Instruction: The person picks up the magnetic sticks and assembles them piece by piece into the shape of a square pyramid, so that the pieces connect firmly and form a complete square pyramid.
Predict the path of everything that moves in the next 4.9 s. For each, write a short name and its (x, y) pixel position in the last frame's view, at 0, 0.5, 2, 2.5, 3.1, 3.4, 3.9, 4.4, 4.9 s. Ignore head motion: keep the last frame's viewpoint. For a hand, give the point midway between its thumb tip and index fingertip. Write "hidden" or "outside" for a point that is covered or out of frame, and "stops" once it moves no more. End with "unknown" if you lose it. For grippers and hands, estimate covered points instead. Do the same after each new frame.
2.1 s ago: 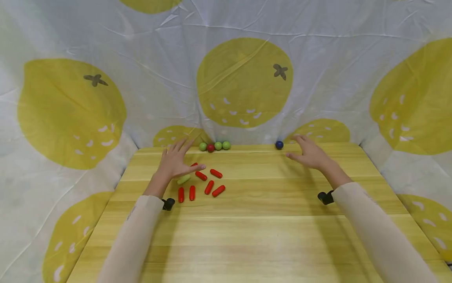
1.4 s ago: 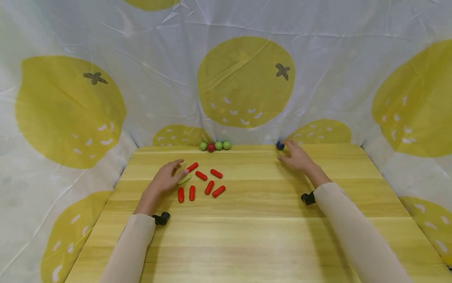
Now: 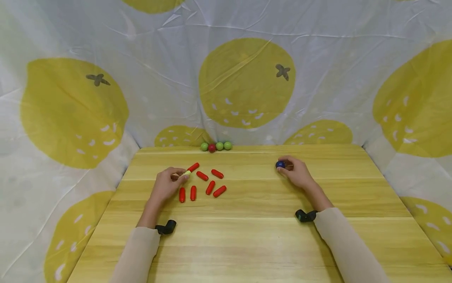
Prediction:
blue magnetic ball: (280, 165) (273, 172) (258, 177) (260, 180) stops
light green magnetic stick: (184, 175) (202, 174) (246, 178) (248, 180) stops
left hand: (182, 174) (201, 175) (242, 179) (244, 180) (235, 173) (215, 158) (204, 147) (203, 147) (199, 148)
right hand: (274, 164) (266, 172) (250, 178) (246, 181) stops

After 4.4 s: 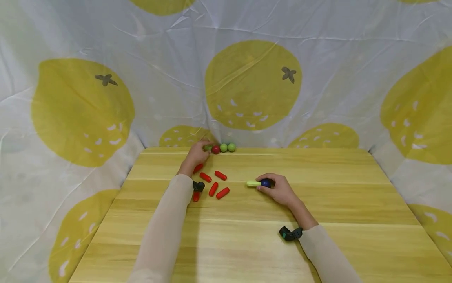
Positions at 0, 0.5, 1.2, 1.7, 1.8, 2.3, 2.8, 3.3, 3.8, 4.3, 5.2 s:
blue magnetic ball: (266, 183) (266, 184) (266, 183) (266, 183) (266, 183) (267, 186) (270, 194) (274, 202) (273, 205) (270, 205) (263, 207)
light green magnetic stick: (254, 184) (254, 183) (253, 183) (254, 183) (254, 183) (253, 186) (258, 191) (263, 193) (268, 195) (267, 194) (263, 195)
green magnetic ball: (207, 148) (205, 150) (223, 170) (238, 181) (240, 182) (243, 184) (249, 186) (256, 184) (263, 183) stops
red magnetic stick: (198, 168) (198, 168) (198, 168) (198, 168) (198, 168) (198, 168) (198, 168) (198, 168) (195, 167) (192, 167) (237, 178)
left hand: (207, 148) (204, 149) (221, 171) (236, 182) (238, 183) (241, 186) (243, 187) (222, 173) (195, 166) (191, 167) (233, 179)

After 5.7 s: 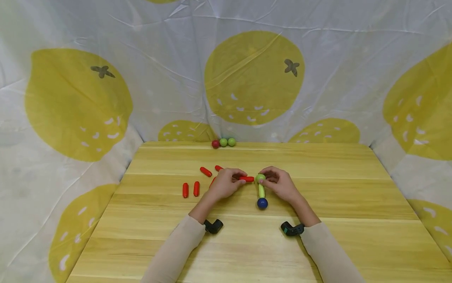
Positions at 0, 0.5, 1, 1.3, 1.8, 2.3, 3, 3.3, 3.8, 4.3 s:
red magnetic ball: (215, 144) (215, 144) (215, 144) (215, 144) (215, 144) (215, 144) (210, 150) (211, 152) (224, 170) (237, 178)
left hand: (242, 179) (244, 180) (246, 181) (243, 178) (222, 160) (214, 145) (210, 151) (210, 152) (222, 172) (235, 181)

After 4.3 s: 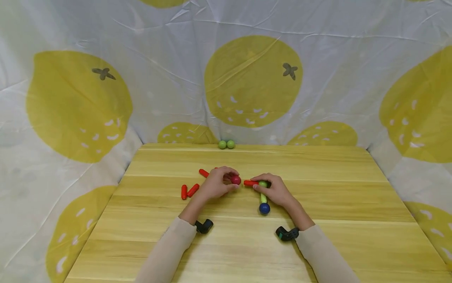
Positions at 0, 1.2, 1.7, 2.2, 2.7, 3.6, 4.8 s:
blue magnetic ball: (264, 208) (258, 217) (254, 215) (246, 210) (242, 208) stops
light green magnetic stick: (263, 197) (265, 206) (265, 208) (259, 208) (255, 208) stops
green magnetic ball: (263, 184) hidden (275, 202) (272, 205) (268, 208) stops
red magnetic stick: (251, 183) (260, 188) (267, 194) (267, 194) (266, 196) stops
red magnetic ball: (236, 180) (250, 183) (258, 182) (263, 182) stops
red magnetic stick: (205, 174) (205, 174) (205, 174) (205, 173) (213, 171) (248, 183) (249, 184)
left hand: (234, 182) (226, 175) (202, 170) (201, 174) (210, 173) (243, 184) (239, 178)
right hand: (247, 184) (249, 184) (253, 182) (256, 182) (257, 183) (256, 183) (249, 185)

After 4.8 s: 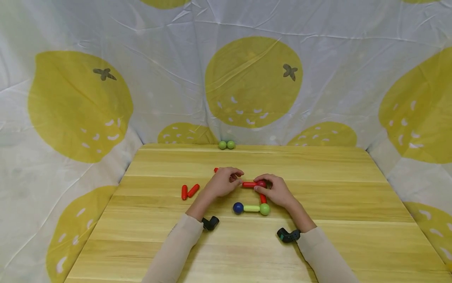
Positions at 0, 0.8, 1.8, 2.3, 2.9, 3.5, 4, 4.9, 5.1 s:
green magnetic ball: (222, 145) (222, 145) (219, 152) (229, 172) (238, 183) stops
red magnetic stick: (216, 170) (216, 170) (216, 170) (216, 170) (216, 170) (216, 170) (216, 170) (223, 172) (224, 173)
left hand: (239, 178) (217, 147) (217, 152) (227, 173) (235, 185) (236, 185) (221, 179) (219, 173) (220, 174)

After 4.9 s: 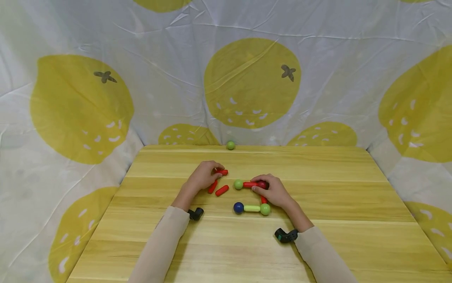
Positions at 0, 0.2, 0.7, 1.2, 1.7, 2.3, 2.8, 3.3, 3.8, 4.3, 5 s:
red magnetic stick: (222, 172) (223, 174) (230, 187) (236, 192) stops
red magnetic stick: (222, 190) (222, 190) (222, 190) (222, 190) (222, 190) (222, 190) (222, 190) (222, 190) (222, 190) (219, 188) (236, 199)
left hand: (219, 173) (220, 175) (226, 188) (232, 193) (233, 194) (234, 194) (233, 193) (214, 188) (219, 190) (215, 188) (233, 202)
right hand: (247, 186) (247, 185) (246, 185) (247, 185) (247, 185) (247, 185) (252, 185) (257, 200) stops

